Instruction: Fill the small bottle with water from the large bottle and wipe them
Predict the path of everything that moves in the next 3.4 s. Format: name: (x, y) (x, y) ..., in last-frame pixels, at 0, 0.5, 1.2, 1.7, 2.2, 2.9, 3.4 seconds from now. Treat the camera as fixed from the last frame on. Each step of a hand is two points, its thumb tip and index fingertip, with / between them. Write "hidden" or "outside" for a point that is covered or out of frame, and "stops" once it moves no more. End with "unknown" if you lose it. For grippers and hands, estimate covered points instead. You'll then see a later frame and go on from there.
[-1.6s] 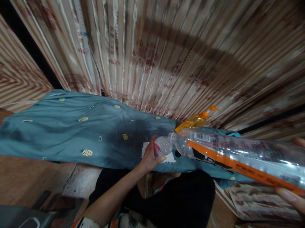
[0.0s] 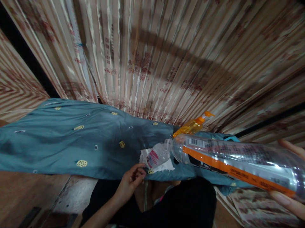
large clear bottle with orange label: (239, 163) (240, 163) (240, 162) (241, 163) (242, 162) (243, 158) (242, 155)
left hand: (146, 174)/(146, 167) (155, 164)/(147, 144) (150, 159)/(145, 146) (161, 166)/(154, 148) (161, 165)/(154, 148) (161, 166)/(153, 147) (161, 166)/(152, 146)
right hand: (265, 184)/(285, 144) (268, 184)/(286, 144) (265, 182)/(285, 143) (267, 183)/(288, 143) (271, 181)/(286, 138) (274, 181)/(289, 133) (274, 184)/(284, 131)

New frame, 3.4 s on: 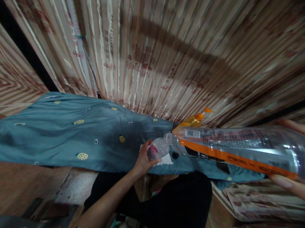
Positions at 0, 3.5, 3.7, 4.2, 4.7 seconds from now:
large clear bottle with orange label: (239, 149) (106, 130) (122, 127) stops
black bottle cap: (175, 155) (175, 155) (175, 155) (177, 153) (170, 139)
left hand: (160, 160)/(152, 141) (119, 148)/(115, 147) (127, 140)/(119, 134) (127, 140)/(118, 133) unknown
right hand: (268, 175)/(282, 126) (174, 170)/(171, 168) (177, 157)/(180, 152) (176, 154)/(175, 148) (172, 144)/(166, 136)

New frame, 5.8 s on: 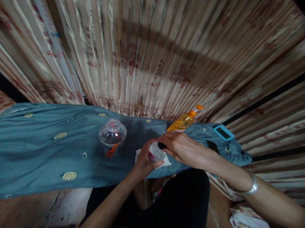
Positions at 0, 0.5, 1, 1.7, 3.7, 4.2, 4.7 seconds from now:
small clear bottle with pink label: (156, 152) (157, 153) (156, 152) (156, 152) hidden (155, 161) (155, 153)
black bottle cap: (162, 146) (162, 146) (161, 146) (161, 146) (156, 131) (160, 135) (162, 146)
right hand: (164, 149)/(158, 146) (163, 150)/(158, 148) (157, 153)/(161, 144) (159, 150)/(160, 146) (160, 147)/(152, 139) (157, 152)/(156, 143) (180, 146)/(180, 138)

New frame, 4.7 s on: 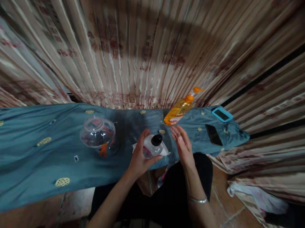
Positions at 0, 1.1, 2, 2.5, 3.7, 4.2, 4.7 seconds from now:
large clear bottle with orange label: (101, 137) (103, 133) (108, 166) (101, 162) (77, 144) (76, 147) (75, 152)
white bottle cap: hidden (148, 180) (123, 185) (119, 162) (72, 124) (65, 129) (59, 132)
left hand: (162, 156)/(148, 131) (116, 141)/(97, 129) (118, 169)/(106, 152) (108, 166)/(98, 149) (95, 148)/(70, 139) (96, 150)/(58, 139) (100, 169)/(20, 180)
right hand: (177, 136)/(177, 127) (148, 189)/(146, 170) (121, 199)/(120, 171) (113, 172)/(117, 148) (128, 187)/(130, 167) (166, 152)/(167, 144) (159, 145)/(161, 136)

